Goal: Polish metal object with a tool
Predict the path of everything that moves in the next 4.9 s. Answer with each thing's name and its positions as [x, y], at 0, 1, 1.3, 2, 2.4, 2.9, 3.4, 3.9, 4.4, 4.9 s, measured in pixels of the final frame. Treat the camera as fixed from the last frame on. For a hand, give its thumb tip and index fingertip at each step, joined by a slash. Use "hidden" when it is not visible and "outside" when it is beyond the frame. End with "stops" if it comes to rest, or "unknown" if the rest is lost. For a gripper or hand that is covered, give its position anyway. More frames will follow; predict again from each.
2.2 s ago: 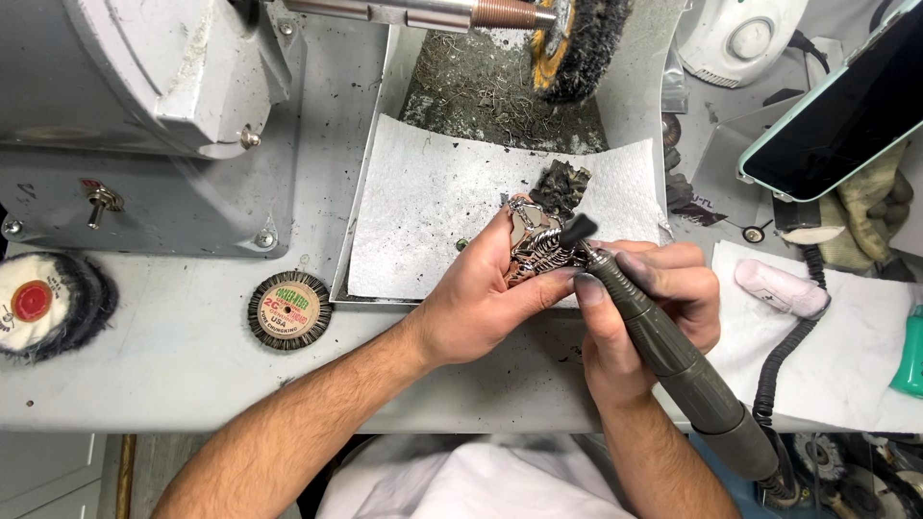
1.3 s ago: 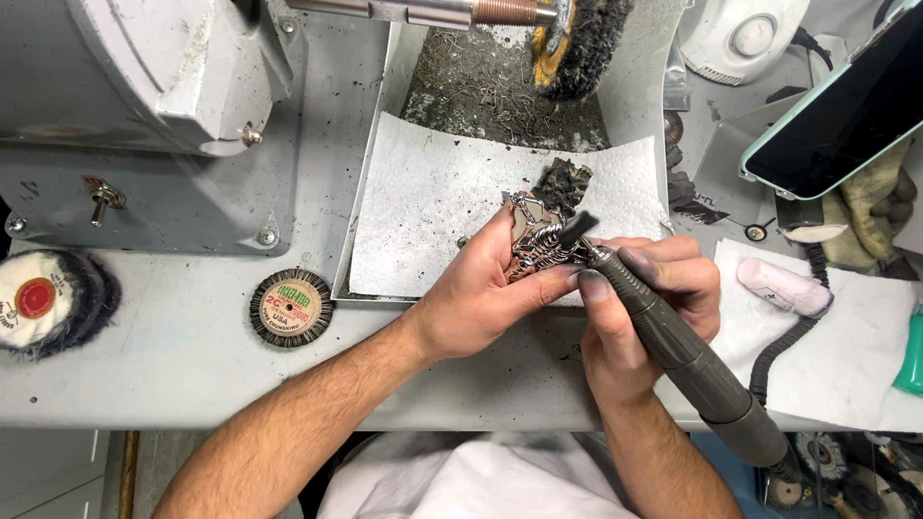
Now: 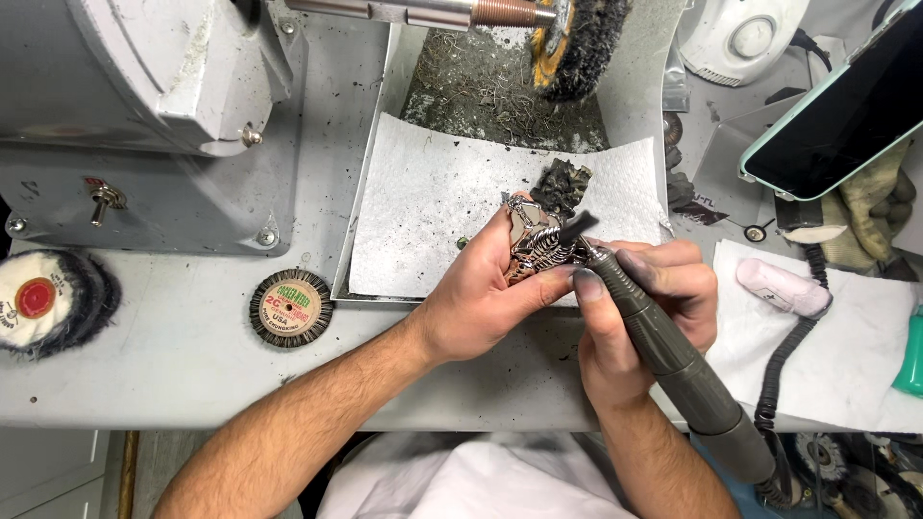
ornate silver metal pendant: [541, 241] [558, 286] [557, 281] [700, 396] [792, 337] [800, 340] [801, 340] [805, 338] [803, 339] [793, 278]
gray rotary tool with brush wheel: [669, 350] [720, 351] [721, 354] outside [905, 419] [894, 409] [893, 406] [899, 411] [901, 408] outside
left hand: [570, 272]/[573, 225] [579, 329]/[577, 282] [578, 324]/[581, 280] [714, 415]/[689, 370] [777, 350]/[817, 305] [782, 341]/[811, 309] [779, 341]/[804, 309] [785, 348]/[793, 311] [784, 344]/[789, 309] [807, 295]/[825, 250]
right hand: [590, 278]/[635, 279] [670, 318]/[689, 302] [663, 326]/[687, 303] [897, 333]/outside [864, 325]/[905, 344] [856, 321]/[887, 337] [855, 320]/[887, 339] [855, 326]/[892, 346] [854, 323]/[890, 340] [900, 334]/outside

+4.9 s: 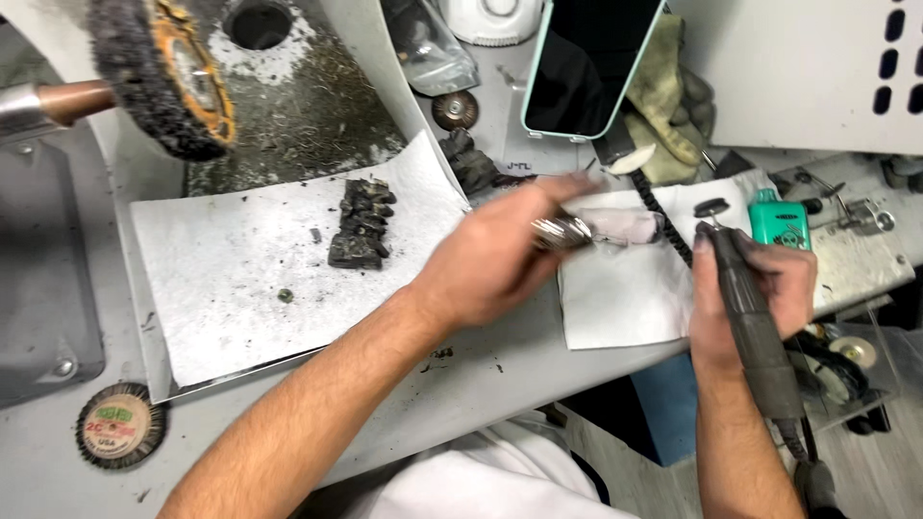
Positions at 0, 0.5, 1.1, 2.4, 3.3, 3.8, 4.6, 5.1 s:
ornate silver metal pendant: [562, 231] outside outside [443, 12] [412, 311] [409, 304] stops
gray rotary tool with brush wheel: [747, 320] [744, 323] [746, 322] [761, 334] [538, 388] stops
left hand: [578, 243]/[580, 194] outside outside [477, 3]/[455, 8] [447, 340]/[412, 316] [447, 333]/[422, 309] [448, 330]/[425, 299] [447, 331]/[423, 301]
right hand: [704, 240]/[742, 257] [700, 248]/[740, 267] [698, 245]/[737, 259] [717, 251]/[755, 271] [482, 342]/[530, 330] [473, 338]/[518, 328] [470, 338]/[510, 325] [467, 333]/[508, 324]

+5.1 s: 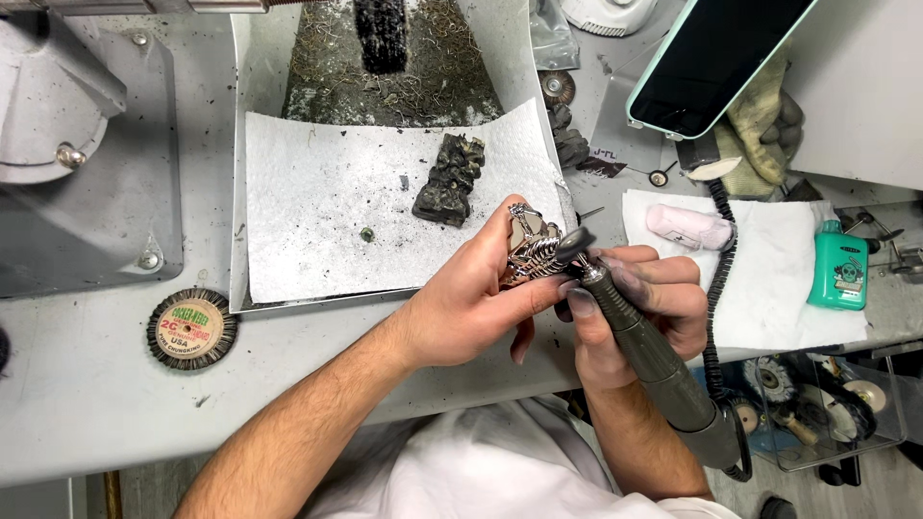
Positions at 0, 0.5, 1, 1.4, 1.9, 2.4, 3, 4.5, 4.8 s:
ornate silver metal pendant: [535, 249] [534, 252] [534, 252] [533, 252] [539, 263] [519, 280] [518, 268] [539, 259] [542, 263]
gray rotary tool with brush wheel: [652, 350] [655, 345] [657, 347] [656, 346] [710, 344] [738, 348] [733, 339] [739, 267] [734, 262]
left hand: [571, 285]/[547, 254] [572, 291]/[542, 259] [572, 289]/[539, 262] [571, 288]/[541, 259] [567, 299]/[533, 262] [552, 332]/[517, 271] [544, 310]/[507, 254] [558, 285]/[535, 249] [551, 276]/[541, 254]
right hand: [582, 293]/[625, 290] [594, 296]/[637, 296] [590, 296]/[633, 294] [586, 297]/[628, 293] [664, 296]/[706, 304] [696, 285]/[738, 294] [687, 272]/[730, 280] [720, 254]/[715, 232] [731, 265]/[704, 237]

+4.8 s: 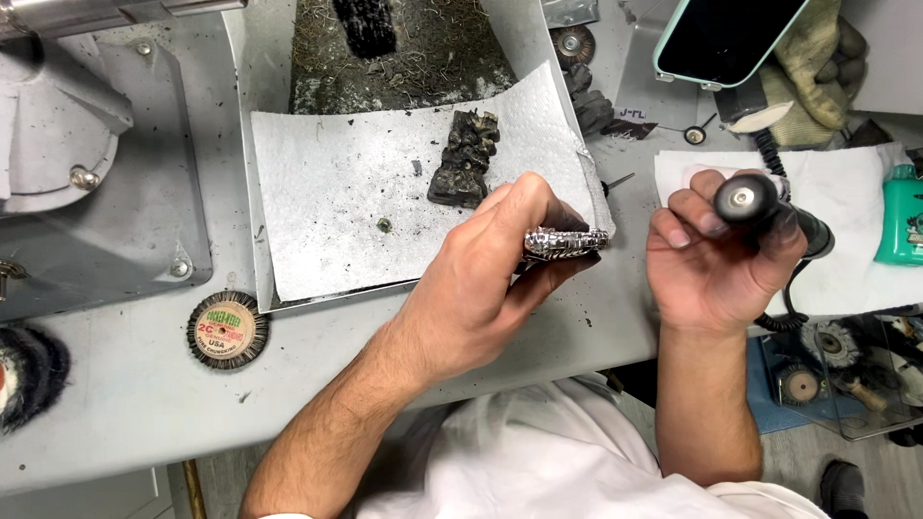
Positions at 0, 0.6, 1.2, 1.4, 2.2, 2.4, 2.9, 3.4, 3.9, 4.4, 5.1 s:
ornate silver metal pendant: [564, 244] [557, 238] [557, 236] [557, 223] [593, 246] [600, 256] [617, 271] [609, 255] [610, 261] [609, 268] [593, 232]
gray rotary tool with brush wheel: [786, 223] [784, 226] [783, 243] [777, 319] [737, 328] [731, 342] [731, 357] [742, 359] [741, 349] [738, 341] [752, 331]
left hand: [575, 256]/[563, 234] [587, 263]/[561, 238] [594, 263]/[564, 224] [581, 244]/[571, 198] [619, 273]/[578, 243] [632, 281]/[584, 252] [648, 298]/[597, 264] [646, 271]/[581, 254] [643, 280]/[584, 260] [632, 292]/[588, 261] [638, 271]/[572, 237]
right hand: [783, 227]/[749, 197] [774, 233]/[748, 193] [749, 244]/[751, 218] [721, 287]/[763, 260] [685, 304]/[715, 273] [689, 323]/[717, 297] [688, 320]/[725, 318] [706, 316]/[730, 310] [695, 310]/[719, 307] [693, 311]/[713, 304] [713, 312]/[723, 290]

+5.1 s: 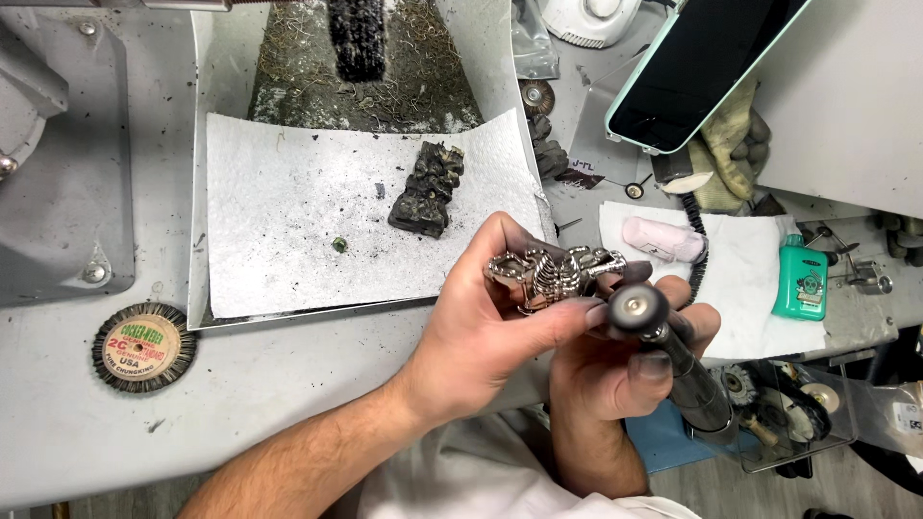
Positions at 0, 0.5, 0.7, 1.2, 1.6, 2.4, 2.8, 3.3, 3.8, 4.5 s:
ornate silver metal pendant: [554, 274] [548, 264] [544, 257] [541, 254] [540, 255] [534, 254] stops
gray rotary tool with brush wheel: [687, 375] [714, 329] [693, 303] [684, 303] [680, 304] [675, 308] [681, 311] [678, 316] [690, 307] [686, 300]
left hand: [593, 314]/[534, 276] [538, 251]/[521, 253] [529, 238]/[528, 246] [535, 243]/[555, 213] [533, 248]/[553, 212] [539, 248]/[564, 216] [539, 246]/[564, 215] [539, 245]/[564, 209] [525, 231]/[568, 215] [526, 232]/[564, 204]
right hand: [656, 356]/[662, 336] [677, 311]/[670, 285] [664, 300]/[660, 274] [640, 295]/[643, 274] [623, 292]/[629, 272] [613, 295]/[627, 275] [612, 297]/[630, 280] [604, 299]/[626, 282] [648, 298]/[648, 277] [645, 291]/[646, 270]

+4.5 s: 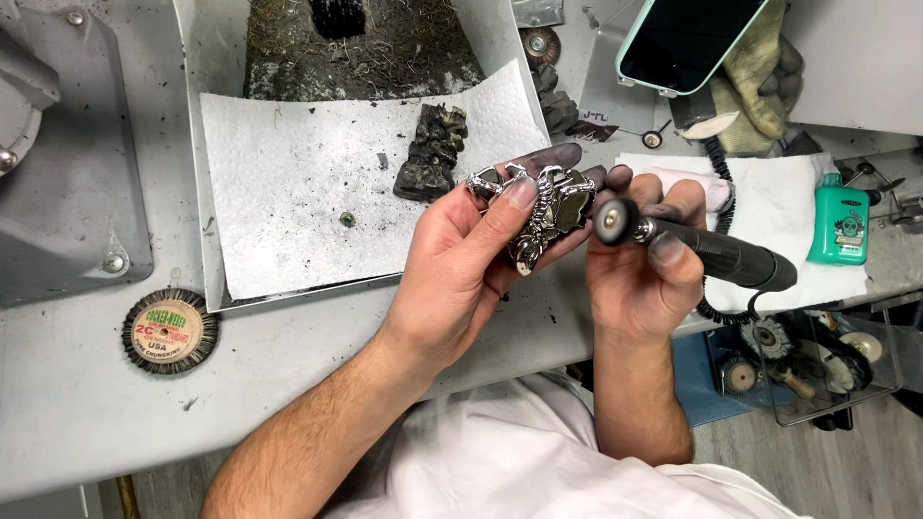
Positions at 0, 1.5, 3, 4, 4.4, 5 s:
left hand: [529, 189]/[570, 158] [544, 206]/[570, 197] [546, 205]/[558, 221] [542, 200]/[562, 226] [546, 202]/[531, 240] [554, 212]/[578, 202]
right hand: [662, 245]/[664, 223] [620, 251]/[631, 225] [624, 254]/[641, 231] [655, 247]/[652, 229] [652, 247]/[649, 229] [629, 254]/[645, 232]

